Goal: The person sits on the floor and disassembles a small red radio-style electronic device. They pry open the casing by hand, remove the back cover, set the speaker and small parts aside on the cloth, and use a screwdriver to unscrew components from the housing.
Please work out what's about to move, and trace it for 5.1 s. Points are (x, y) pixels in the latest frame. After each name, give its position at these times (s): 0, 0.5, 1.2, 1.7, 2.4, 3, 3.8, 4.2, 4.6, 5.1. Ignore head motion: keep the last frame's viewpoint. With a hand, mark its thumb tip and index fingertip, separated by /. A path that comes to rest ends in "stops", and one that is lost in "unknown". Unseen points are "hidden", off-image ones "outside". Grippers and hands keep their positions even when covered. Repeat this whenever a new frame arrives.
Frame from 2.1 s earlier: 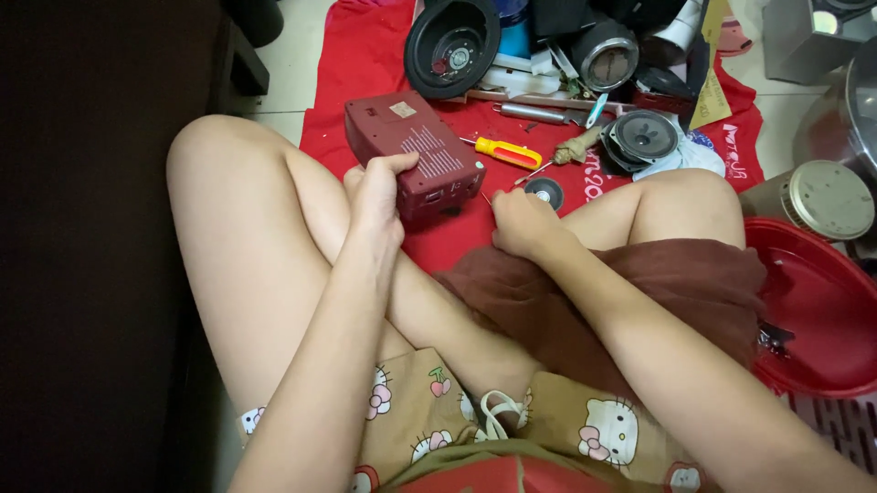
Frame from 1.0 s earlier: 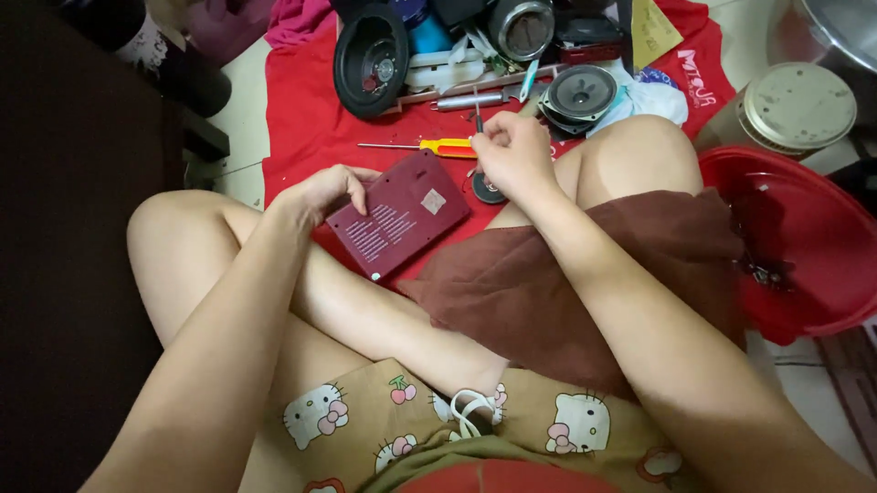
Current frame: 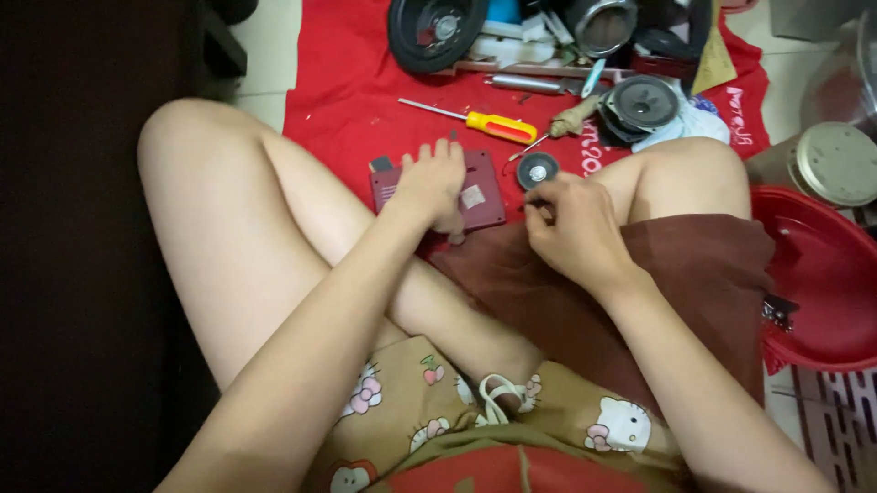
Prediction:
small black screwdriver: (537, 207) (522, 205) (501, 209) (500, 206) (492, 220) stops
left hand: (452, 241)/(449, 151) (445, 231)/(448, 156) (467, 245)/(436, 140) (498, 230)/(500, 189) (496, 236)/(496, 224) (497, 227)/(500, 219) (499, 222)/(499, 220) (504, 224)/(509, 220) (504, 227)/(504, 221) (503, 230)/(501, 221)
right hand: (531, 212)/(526, 205) (515, 213)/(514, 207) (504, 219)/(510, 220) (506, 225)/(503, 218) (496, 213)/(514, 217) (499, 211)/(517, 215) (500, 209)/(523, 219) (509, 211)/(510, 217) (520, 213)/(527, 219) (514, 211)/(528, 219)

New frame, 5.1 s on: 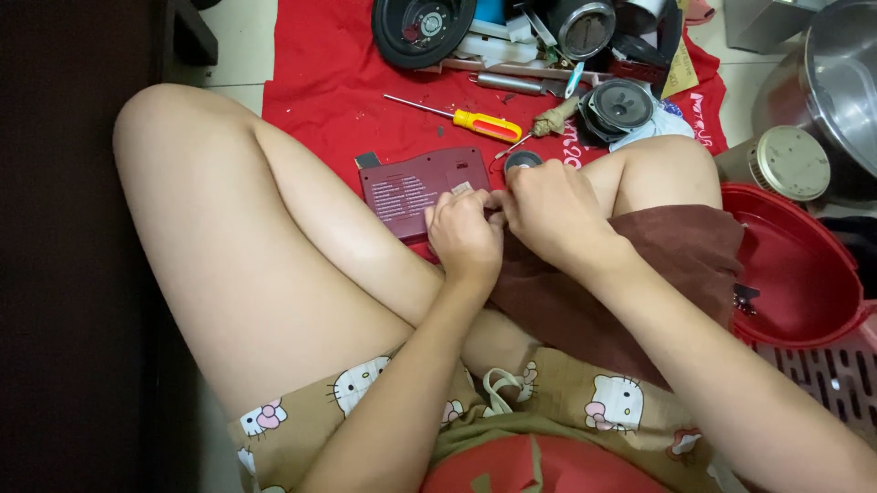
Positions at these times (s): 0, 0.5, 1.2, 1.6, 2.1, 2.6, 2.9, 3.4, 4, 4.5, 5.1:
small black screwdriver: (492, 208) (491, 205) (493, 205) (536, 182) (554, 183) (522, 195) (499, 201) (489, 210) (491, 195) stops
black rectangular plastic tray: hidden hidden hidden hidden hidden hidden hidden hidden hidden outside (327, 20)
left hand: (497, 219)/(495, 210) (496, 207)/(491, 209) (498, 215)/(496, 206) (512, 220)/(483, 196) (483, 222)/(475, 190) (476, 226)/(478, 198) (491, 223)/(489, 198) (497, 218)/(492, 208) (501, 200)/(487, 199) stops
right hand: (514, 199)/(526, 207) (503, 195)/(519, 191) (506, 204)/(503, 205) (527, 192)/(525, 185) (544, 196)/(541, 186) (521, 203)/(512, 198) (514, 203)/(504, 208) (509, 202)/(522, 198) (509, 30)/outside outside (350, 38)/(370, 30)

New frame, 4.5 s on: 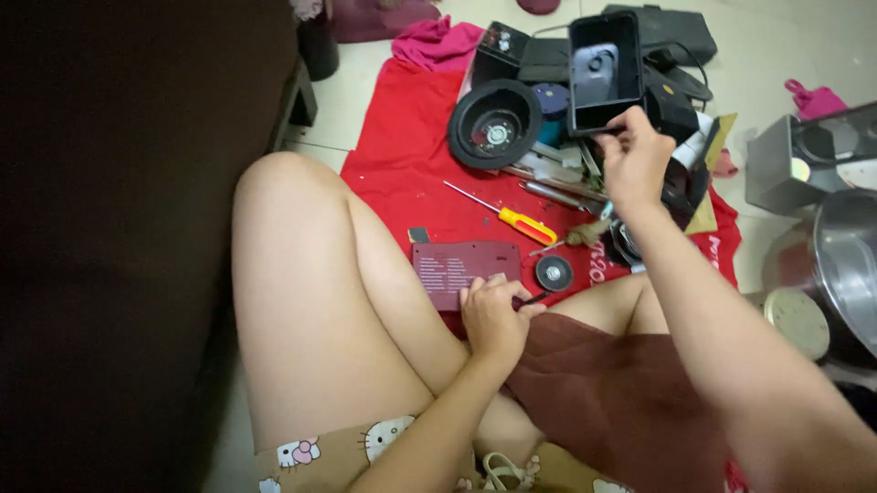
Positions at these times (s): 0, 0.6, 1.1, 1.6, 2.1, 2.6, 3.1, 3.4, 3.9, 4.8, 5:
dark red portable radio: (466, 275) (468, 275) (458, 276) (460, 279) (471, 278) (477, 280) (485, 280) (484, 286) (475, 284) stops
small black screwdriver: (533, 300) (531, 305) (519, 305) (523, 308) (528, 309) (533, 311) (564, 306) (601, 298) (560, 250) (525, 259) (514, 258)
black rectangular plastic tray: (604, 73) (415, 117) (404, 167) (422, 116) stops
left hand: (541, 310)/(531, 303) (543, 312)/(532, 303) (527, 308)/(513, 306) (529, 315)/(516, 311) (530, 301)/(528, 302) (530, 315)/(534, 307) (534, 325)/(516, 297) (525, 327)/(504, 290) (523, 290)/(492, 245) (522, 279)/(513, 248) (518, 269)/(521, 252)
right hand: (602, 137)/(607, 129) (441, 144)/(459, 141) (425, 133)/(428, 136) (476, 67)/(466, 58) (533, 287)/(544, 296) (547, 311)/(551, 319) (554, 306)/(554, 303) (586, 297)/(587, 290) (548, 246)/(552, 247) (534, 234)/(544, 250) (531, 236)/(546, 249)

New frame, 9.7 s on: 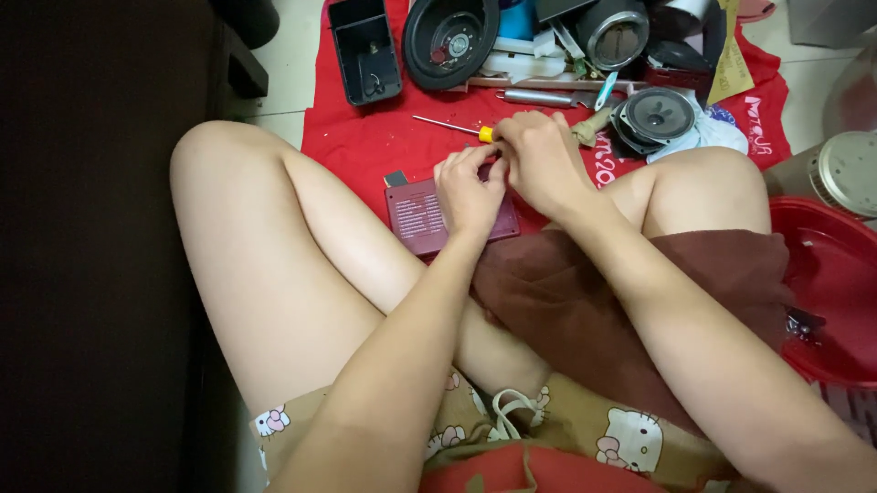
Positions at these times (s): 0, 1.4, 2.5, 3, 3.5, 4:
dark red portable radio: (451, 211) (454, 208) (482, 196) (479, 197) (476, 201) (484, 198)
small black screwdriver: (489, 163) (470, 149) (488, 141) (479, 151) (476, 154) (482, 145)
left hand: (503, 163)/(500, 153) (439, 210)/(415, 185) (477, 228)/(459, 165) (482, 235)/(458, 165) (494, 198)/(477, 147) (485, 160)/(482, 158)
right hand: (500, 144)/(501, 147) (470, 141)/(465, 141) (488, 129)/(485, 129) (475, 145)/(473, 145) (476, 138)/(477, 142) (574, 178)/(598, 163)

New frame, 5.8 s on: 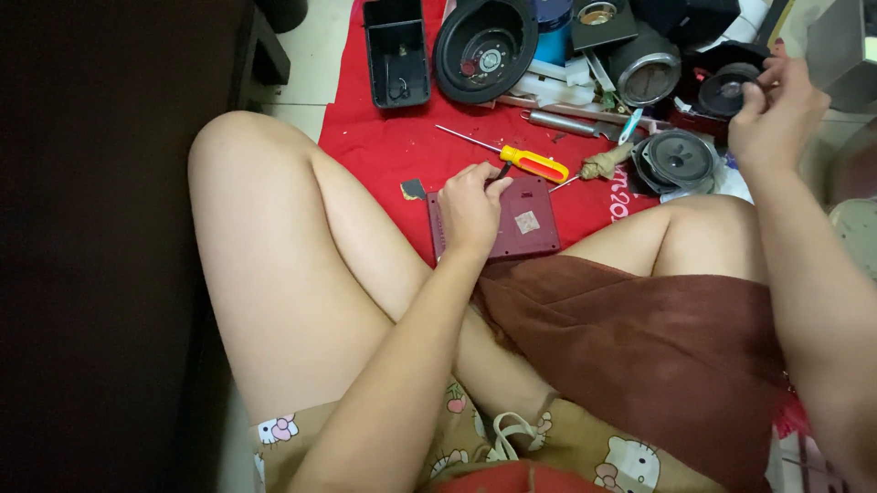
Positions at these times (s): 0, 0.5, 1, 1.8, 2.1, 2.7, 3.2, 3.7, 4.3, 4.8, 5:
small black screwdriver: (503, 171) (504, 168) (503, 174) (498, 181) (497, 183) (490, 182) stops
right hand: (757, 92)/(763, 85) (718, 102)/(719, 85) (629, 130)/(627, 126) (513, 179)/(508, 172) (513, 180)/(513, 175) (515, 185)/(501, 169) (506, 177)/(506, 174) (506, 172)/(519, 168) (509, 173)/(516, 168) (499, 168)/(524, 169) (507, 176)/(511, 170)

